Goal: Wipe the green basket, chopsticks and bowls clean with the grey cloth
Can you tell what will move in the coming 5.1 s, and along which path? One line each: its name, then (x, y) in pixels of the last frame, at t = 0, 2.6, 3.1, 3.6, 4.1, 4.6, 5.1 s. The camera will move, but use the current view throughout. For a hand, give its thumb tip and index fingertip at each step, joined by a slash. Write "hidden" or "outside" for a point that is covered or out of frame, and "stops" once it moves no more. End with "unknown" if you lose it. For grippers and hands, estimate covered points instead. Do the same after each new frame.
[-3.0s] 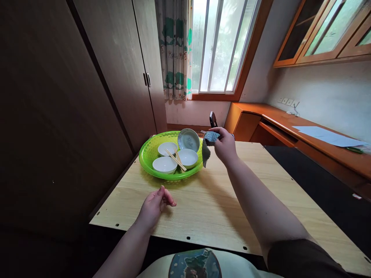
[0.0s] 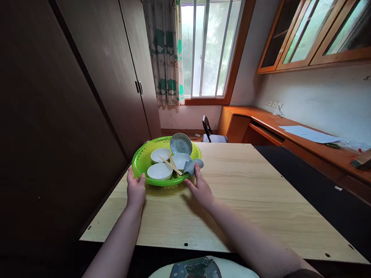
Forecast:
grey checked cloth: (193, 166) (180, 152) stops
green plastic basket: (166, 162) (154, 152) stops
blue patterned plate: (181, 144) (170, 136) stops
bunch of wooden chopsticks: (172, 165) (161, 152) stops
white bowl: (181, 161) (171, 150) stops
white bowl: (160, 171) (151, 158) stops
left hand: (144, 172)/(132, 166) (220, 203)/(222, 199) (198, 172)/(197, 168) (196, 170)/(190, 162) (197, 170)/(191, 163) (197, 170)/(192, 163) (194, 169)/(194, 166)
right hand: (187, 178)/(194, 162) (205, 178)/(202, 176) (202, 172)/(203, 171) (200, 171)/(206, 160) stops

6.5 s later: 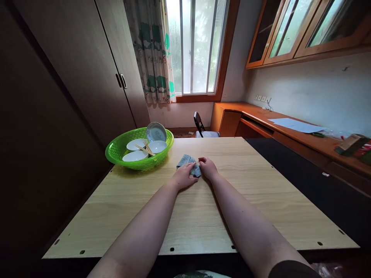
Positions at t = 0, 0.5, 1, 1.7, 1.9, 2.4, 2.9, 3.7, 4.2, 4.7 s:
left hand: (197, 178)/(196, 163) (191, 168)/(191, 172) (187, 169)/(187, 165) (192, 171)/(195, 166) (191, 170)/(192, 164) (188, 165)/(187, 161) (188, 168)/(187, 163) (181, 166)/(183, 161) (189, 170)/(187, 164) (189, 171)/(187, 163)
right hand: (200, 161)/(197, 159) (195, 166)/(192, 159) (201, 162)/(199, 160) (200, 162)/(198, 160) (203, 162)/(205, 157) (194, 166)/(192, 165) (192, 167)/(189, 160) (193, 167)/(190, 164) (190, 169)/(187, 167) (192, 166)/(191, 166)

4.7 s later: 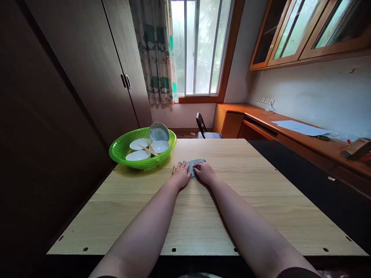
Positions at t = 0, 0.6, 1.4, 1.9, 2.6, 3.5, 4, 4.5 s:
grey checked cloth: (195, 166) (195, 167) (189, 169) (189, 168) (189, 169) (189, 167) (197, 162) (227, 167)
left hand: (191, 171)/(189, 163) (195, 174)/(192, 164) (183, 165)/(183, 158) (186, 166)/(186, 163) (184, 166)/(185, 163) (183, 165)/(185, 162) (183, 164)/(184, 160) (180, 158)/(180, 151)
right hand: (195, 166)/(193, 166) (205, 164)/(206, 160) (191, 167)/(190, 156) (189, 174)/(188, 170) (191, 172)/(189, 173) (184, 179)/(184, 169) (205, 161)/(203, 157) (196, 168)/(195, 163)

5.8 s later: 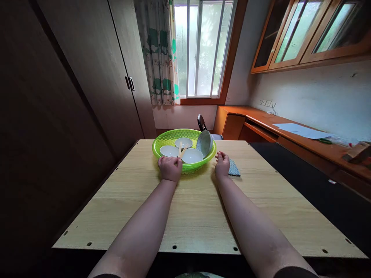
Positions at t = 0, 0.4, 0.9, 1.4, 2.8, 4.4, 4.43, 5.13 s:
green plastic basket: (184, 151) (192, 154) stops
blue patterned plate: (204, 144) (211, 147) (211, 145) (216, 139) (139, 153) (135, 158) stops
bunch of wooden chopsticks: (181, 151) (191, 155) (191, 155) (191, 155) (191, 155) (186, 164) (186, 164) (203, 156)
white bowl: (169, 151) (177, 157) stops
left hand: (178, 158)/(179, 164) (195, 165)/(192, 172) (196, 166)/(192, 173) (197, 166)/(193, 173) (145, 162)/(145, 158) (151, 160)/(153, 160) stops
right hand: (220, 153)/(218, 152) (225, 139)/(228, 142) (220, 146)/(221, 147) (227, 140)/(228, 141) (200, 142)/(200, 148) (191, 163)/(190, 164) (191, 163)/(190, 164) (189, 164)/(193, 159)

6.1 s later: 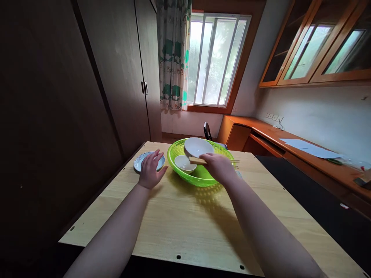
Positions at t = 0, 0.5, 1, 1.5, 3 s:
bunch of wooden chopsticks: (210, 161) (194, 158) (201, 167) (200, 171) (197, 161)
white bowl: (199, 148) (163, 149) (147, 157) (150, 159) (152, 163)
white bowl: (184, 164) (184, 164) (184, 164) (185, 165) (159, 147)
left hand: (167, 165)/(163, 154) (161, 164)/(162, 165) (152, 164)/(152, 164) (154, 165)/(156, 164) (158, 162)/(161, 162)
right hand: (203, 161)/(200, 160) (191, 159)/(185, 153) (193, 169)/(193, 170) (195, 176)/(192, 177) (191, 158)/(186, 155)

